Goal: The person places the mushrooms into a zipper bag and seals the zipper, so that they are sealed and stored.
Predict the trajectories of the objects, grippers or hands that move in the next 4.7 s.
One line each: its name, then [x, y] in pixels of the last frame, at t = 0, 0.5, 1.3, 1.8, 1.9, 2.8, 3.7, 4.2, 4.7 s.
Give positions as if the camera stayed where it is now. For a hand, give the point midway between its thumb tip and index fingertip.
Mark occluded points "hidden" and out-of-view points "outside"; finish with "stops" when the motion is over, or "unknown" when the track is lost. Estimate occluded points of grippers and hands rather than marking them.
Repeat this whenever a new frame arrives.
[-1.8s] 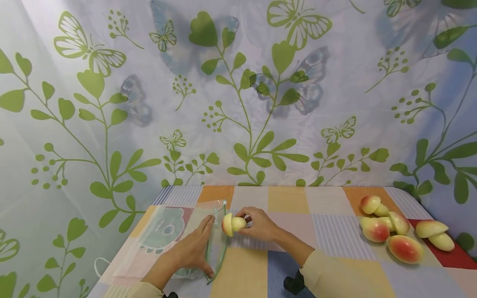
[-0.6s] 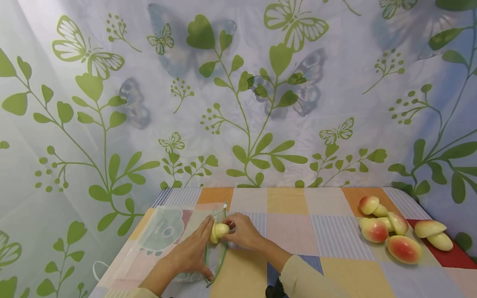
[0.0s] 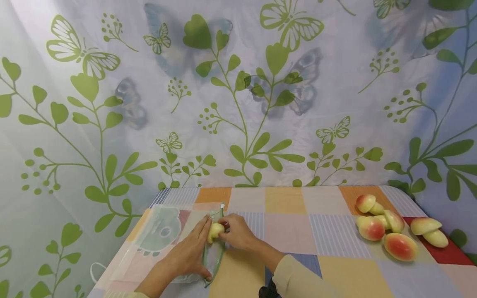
yellow toy mushroom with red-tipped cap: [215, 231] [213, 230] [207, 227] [203, 226] [203, 226] [199, 227] stops
right hand: [221, 231] [219, 229] [220, 230] [219, 230] [218, 230] [214, 233] [237, 222] [253, 217] [266, 213]

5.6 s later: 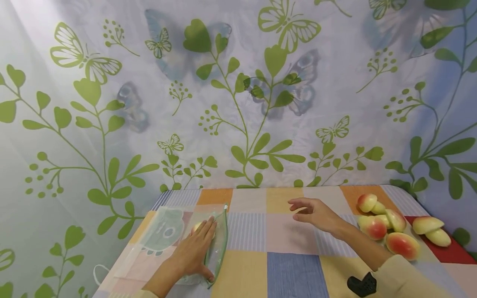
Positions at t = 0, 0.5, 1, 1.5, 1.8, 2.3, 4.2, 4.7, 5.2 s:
pale toy mushroom with red-tipped cap: [432, 231] [432, 231] [432, 231] [432, 231] [432, 231] hidden hidden [427, 228] [429, 218]
right hand: [294, 210] [310, 209] [325, 208] [346, 208] [357, 208] [384, 209] unknown

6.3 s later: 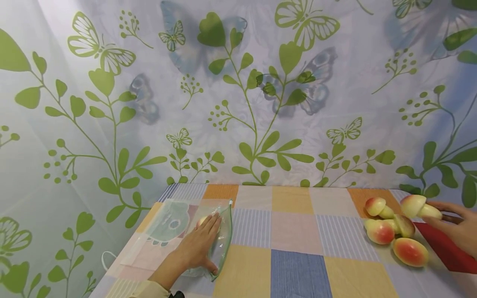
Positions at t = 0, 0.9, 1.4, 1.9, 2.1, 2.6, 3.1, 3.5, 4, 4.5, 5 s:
pale toy mushroom with red-tipped cap: [419, 208] [383, 205] [365, 204] [349, 205] [341, 205] [323, 202] [310, 201] [296, 202] [287, 207] [275, 208] [263, 211]
right hand: [430, 211] [395, 207] [374, 206] [359, 207] [352, 206] [333, 203] [318, 203] [304, 205] [295, 209] [283, 210] [272, 212]

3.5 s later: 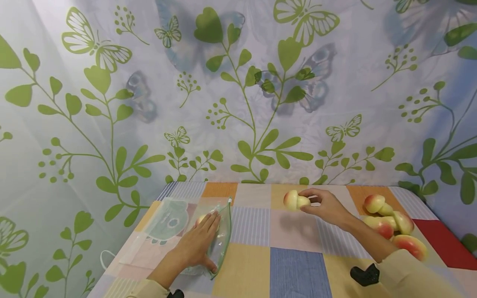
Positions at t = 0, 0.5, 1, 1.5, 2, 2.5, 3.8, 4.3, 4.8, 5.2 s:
pale toy mushroom with red-tipped cap: [295, 200] [286, 206] [274, 207] [263, 210] [253, 212] [238, 222] [224, 229] stops
right hand: [303, 203] [294, 208] [282, 209] [271, 211] [261, 214] [244, 223] [230, 228] [227, 229] stops

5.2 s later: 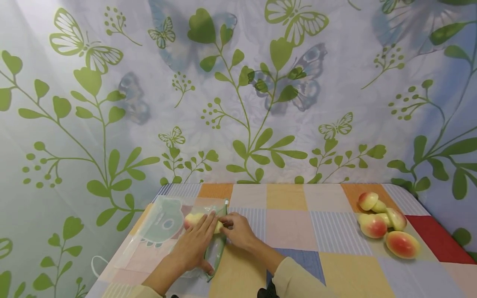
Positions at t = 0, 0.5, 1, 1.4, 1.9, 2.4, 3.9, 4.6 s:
pale toy mushroom with red-tipped cap: [215, 227] [201, 223] stops
right hand: [222, 226] [215, 228] [221, 226] [232, 222] [249, 216] [263, 213] [346, 204] [396, 204]

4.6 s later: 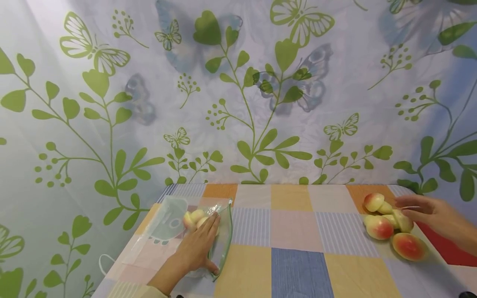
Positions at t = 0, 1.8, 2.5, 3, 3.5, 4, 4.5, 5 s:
yellow toy mushroom with red cap: [409, 247] [404, 249] [401, 239] [399, 231] [384, 224] [364, 217] [345, 212] [332, 212]
right hand: [402, 206] [416, 251] unknown

